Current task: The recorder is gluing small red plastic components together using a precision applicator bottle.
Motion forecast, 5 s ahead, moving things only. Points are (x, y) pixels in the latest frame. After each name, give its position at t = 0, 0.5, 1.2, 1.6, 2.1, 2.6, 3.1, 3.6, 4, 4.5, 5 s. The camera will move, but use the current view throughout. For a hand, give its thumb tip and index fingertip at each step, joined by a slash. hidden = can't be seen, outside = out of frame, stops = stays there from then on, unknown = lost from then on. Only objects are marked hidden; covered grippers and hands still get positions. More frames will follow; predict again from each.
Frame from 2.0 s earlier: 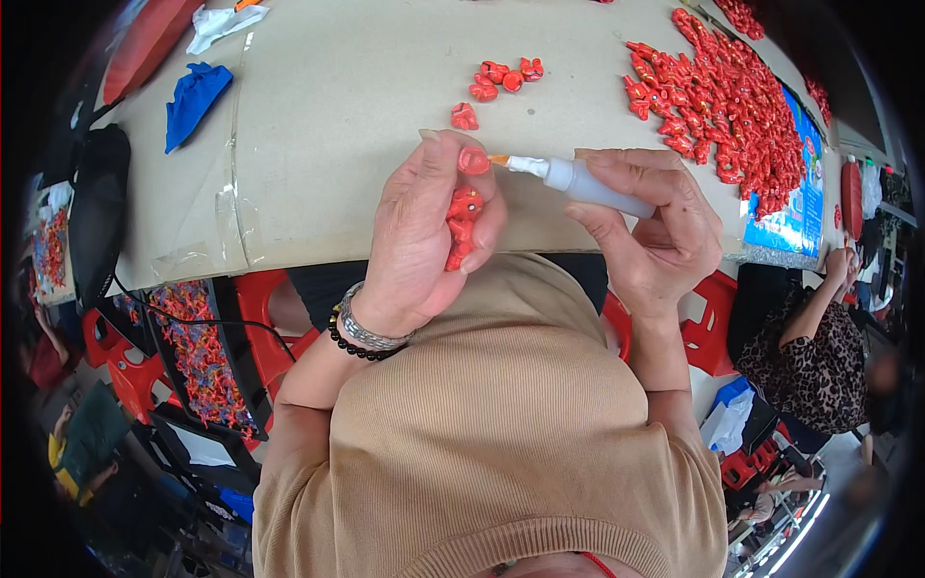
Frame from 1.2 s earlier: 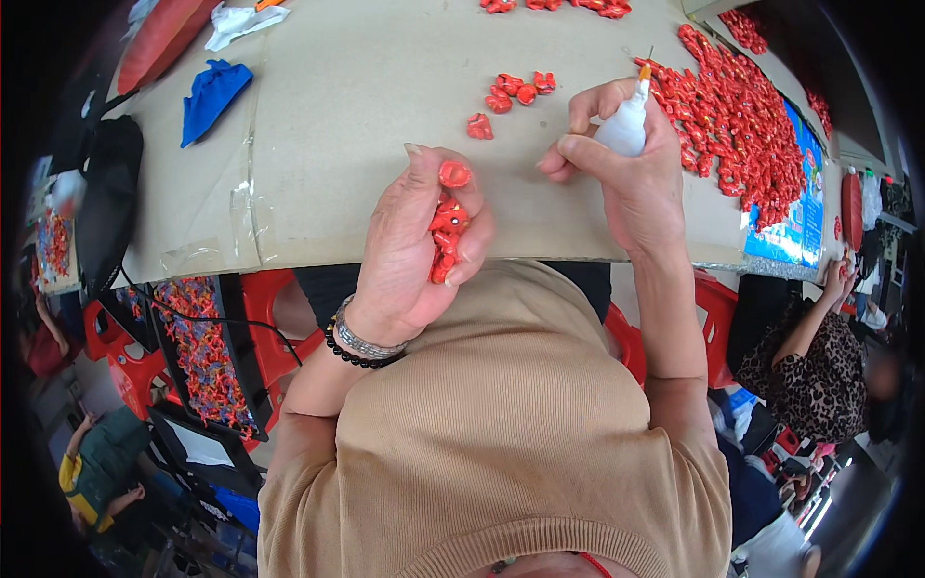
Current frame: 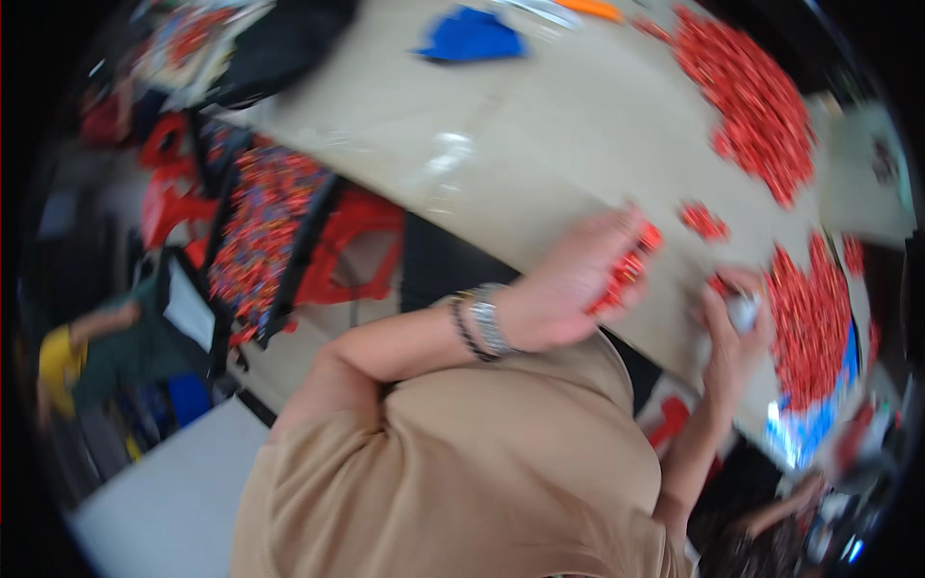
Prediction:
white glue bottle with needle tip: (741, 311) (751, 310) (735, 307) (734, 307) (730, 317) (735, 309) (719, 325) (708, 327) (757, 326) (811, 282) (810, 294)
handful of red plastic pieces: (620, 279) (626, 294) (625, 265) (627, 270) (625, 276) (635, 268) (638, 287) (641, 290) (644, 302) (641, 308) (636, 293)
small red plastic toy head: (649, 237) (671, 254) (672, 268) (672, 276) (668, 285) (677, 275) (682, 280) (678, 282) (730, 270) hidden hidden
small red plastic toy body: (720, 285) (715, 282) (695, 285) (694, 291) (691, 301) (695, 291) (687, 293) (685, 296) (745, 288) hidden hidden
left hand: (628, 201)/(645, 248) (656, 228)/(666, 251) (667, 267)/(667, 261) (668, 276)/(664, 269) (665, 288)/(659, 278) (677, 277)/(671, 270) (680, 267)/(670, 276) (678, 273)/(669, 278) (681, 258)/(686, 254) (669, 276)/(674, 281) (661, 228)/(667, 267)
right hand: (708, 291)/(719, 275) (704, 292)/(722, 264) (699, 290)/(707, 271) (695, 294)/(699, 282) (689, 304)/(694, 294) (696, 292)/(697, 279) (680, 298)/(691, 288) (678, 300)/(688, 293) (740, 293)/(746, 295) (803, 275)/(807, 286) (794, 284)/(805, 288)

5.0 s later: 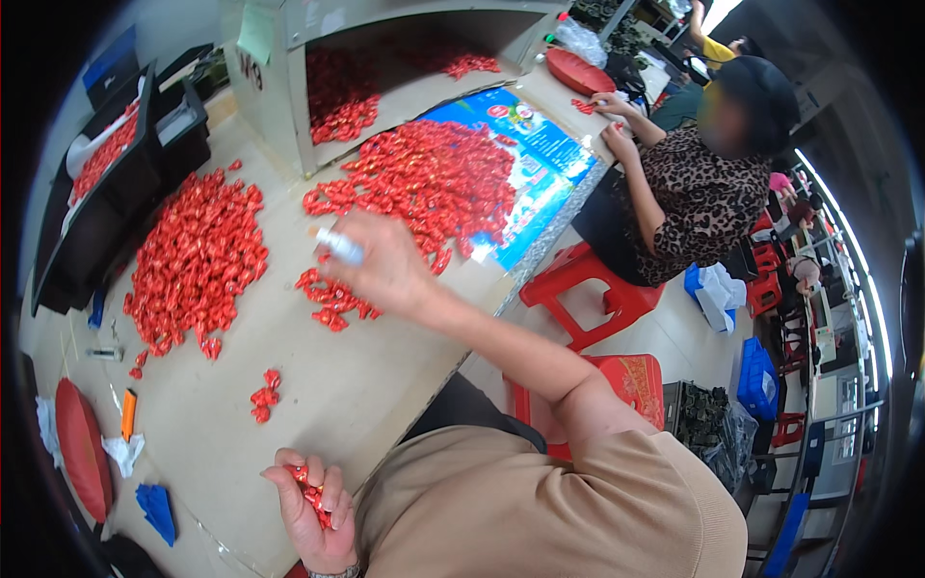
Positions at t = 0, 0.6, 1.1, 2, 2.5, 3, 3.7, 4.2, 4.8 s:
white glue bottle with needle tip: (341, 246) (321, 349) (329, 378) (331, 422) stops
left hand: (262, 467)/(294, 462) (277, 457)/(296, 440) (264, 457)/(284, 448) (266, 459)/(284, 453) (268, 460)/(283, 453) (268, 460)/(282, 453) (264, 463)/(277, 454) (265, 465)/(271, 450) (268, 467)/(266, 448)
right hand: (328, 273)/(333, 257) (325, 381)/(293, 343) (335, 399)/(317, 369) (345, 426)/(326, 416) stops

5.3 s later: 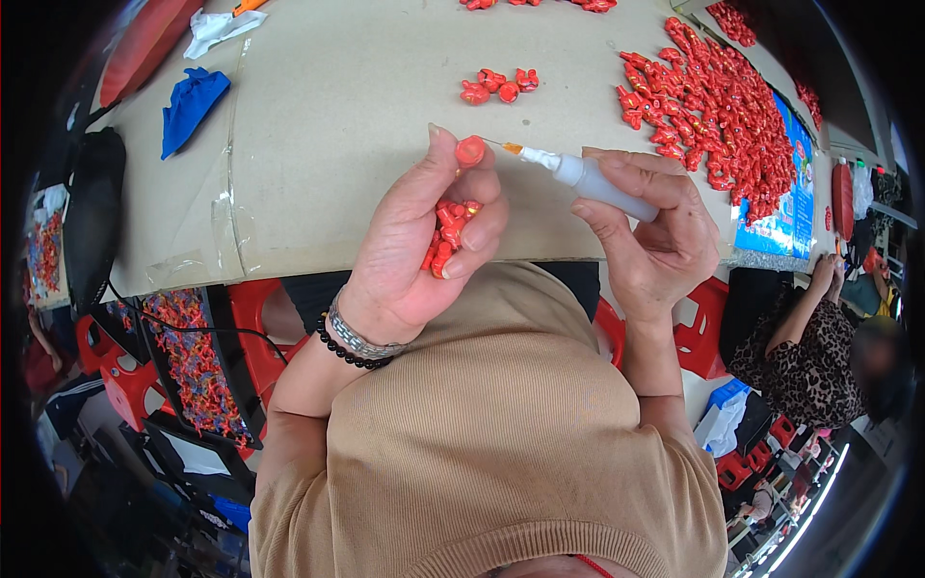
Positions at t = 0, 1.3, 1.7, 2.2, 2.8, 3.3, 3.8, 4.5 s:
white glue bottle with needle tip: (590, 179) (585, 183) (585, 185) (589, 186) (571, 185) (576, 186) stops
right hand: (577, 200)/(611, 173) (580, 205)/(605, 173) (568, 208)/(605, 178) (572, 212)/(612, 181) (554, 207)/(587, 175) (565, 204)/(594, 173) (563, 204)/(586, 176) (570, 199)/(594, 171)

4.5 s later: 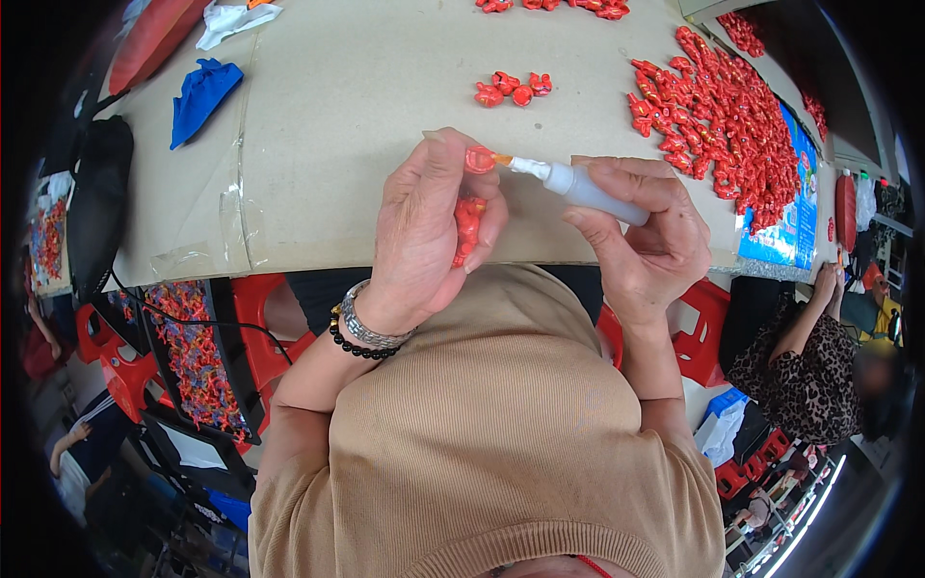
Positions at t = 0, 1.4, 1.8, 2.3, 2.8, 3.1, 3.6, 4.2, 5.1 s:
white glue bottle with needle tip: (582, 186) (583, 102) (636, 136) (601, 147) (587, 150) (585, 142) (618, 166) (621, 161) (604, 163)
handful of red plastic pieces: (467, 228) (445, 231) (445, 224) (427, 186) (434, 200) (431, 197) (497, 187) (501, 186) (494, 178)
small red plastic toy head: (478, 160) (464, 145) (479, 143) (492, 151) (499, 173) (494, 165) (537, 170) (540, 169) (531, 162)
small red plastic toy body: (541, 84) (552, 108) (553, 135) (519, 150) (520, 173) (513, 165) hidden hidden hidden
left hand: (428, 129)/(484, 172) (412, 131)/(465, 151) (450, 141)/(475, 144) (478, 157)/(482, 150) (490, 177)/(483, 173) (494, 173)/(485, 170) (529, 175)/(509, 185) (539, 180)/(517, 189) (534, 173)/(514, 182)
right hand: (575, 206)/(600, 178) (556, 116)/(559, 91) (555, 140)/(559, 114) (522, 156)/(527, 136) (522, 170)/(529, 164) (519, 168)/(530, 160) (558, 173)/(576, 167) (566, 171)/(577, 157) (548, 167)/(555, 159)

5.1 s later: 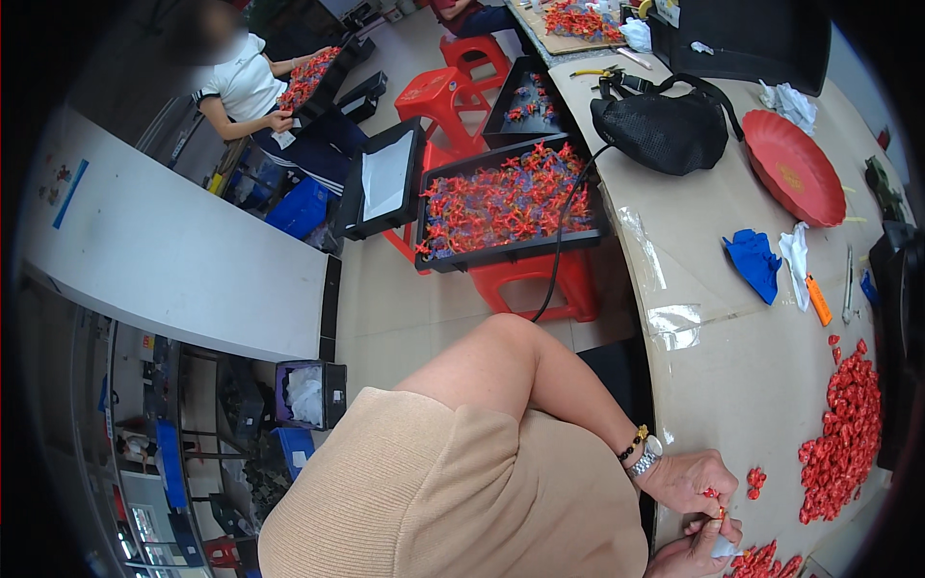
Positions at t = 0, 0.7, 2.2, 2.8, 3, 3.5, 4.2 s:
white glue bottle with needle tip: (723, 548) (728, 546) (727, 545) (724, 535) (726, 546) outside (730, 551)
handful of red plastic pieces: (710, 493) (715, 492) (719, 488) (720, 457) (731, 446) (719, 462) (700, 484)
small red plastic toy head: (721, 510) (727, 509) hidden (734, 483) (742, 473) hidden hidden
small red plastic toy body: hidden hidden hidden (729, 494) (742, 485) (724, 545) hidden
left hand: (716, 514)/(708, 504) (718, 511)/(712, 502) (725, 505)/(718, 497) (734, 483)/(731, 481) (742, 467)/(738, 463) (724, 538)/(728, 523) (742, 480)/(741, 499)
right hand: (717, 519)/(722, 522) (727, 515)/(727, 518) (724, 513)/(725, 522) (723, 507)/(736, 502) (728, 515)/(741, 511) outside (715, 538)/(753, 538)

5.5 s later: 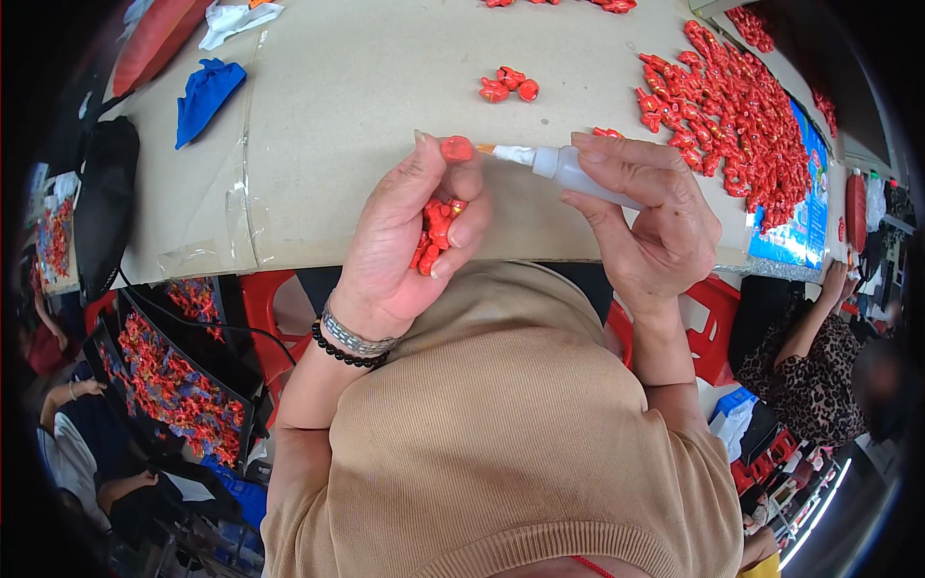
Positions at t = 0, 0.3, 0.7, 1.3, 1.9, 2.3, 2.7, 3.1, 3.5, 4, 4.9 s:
left hand: (410, 133)/(468, 150) (414, 133)/(470, 152) (412, 132)/(470, 147) (425, 140)/(467, 144) (435, 150)/(459, 135) (436, 152)/(448, 124) (435, 150)/(444, 123) (437, 146)/(440, 121) (433, 142)/(467, 137) (430, 141)/(476, 141) (440, 143)/(477, 143)

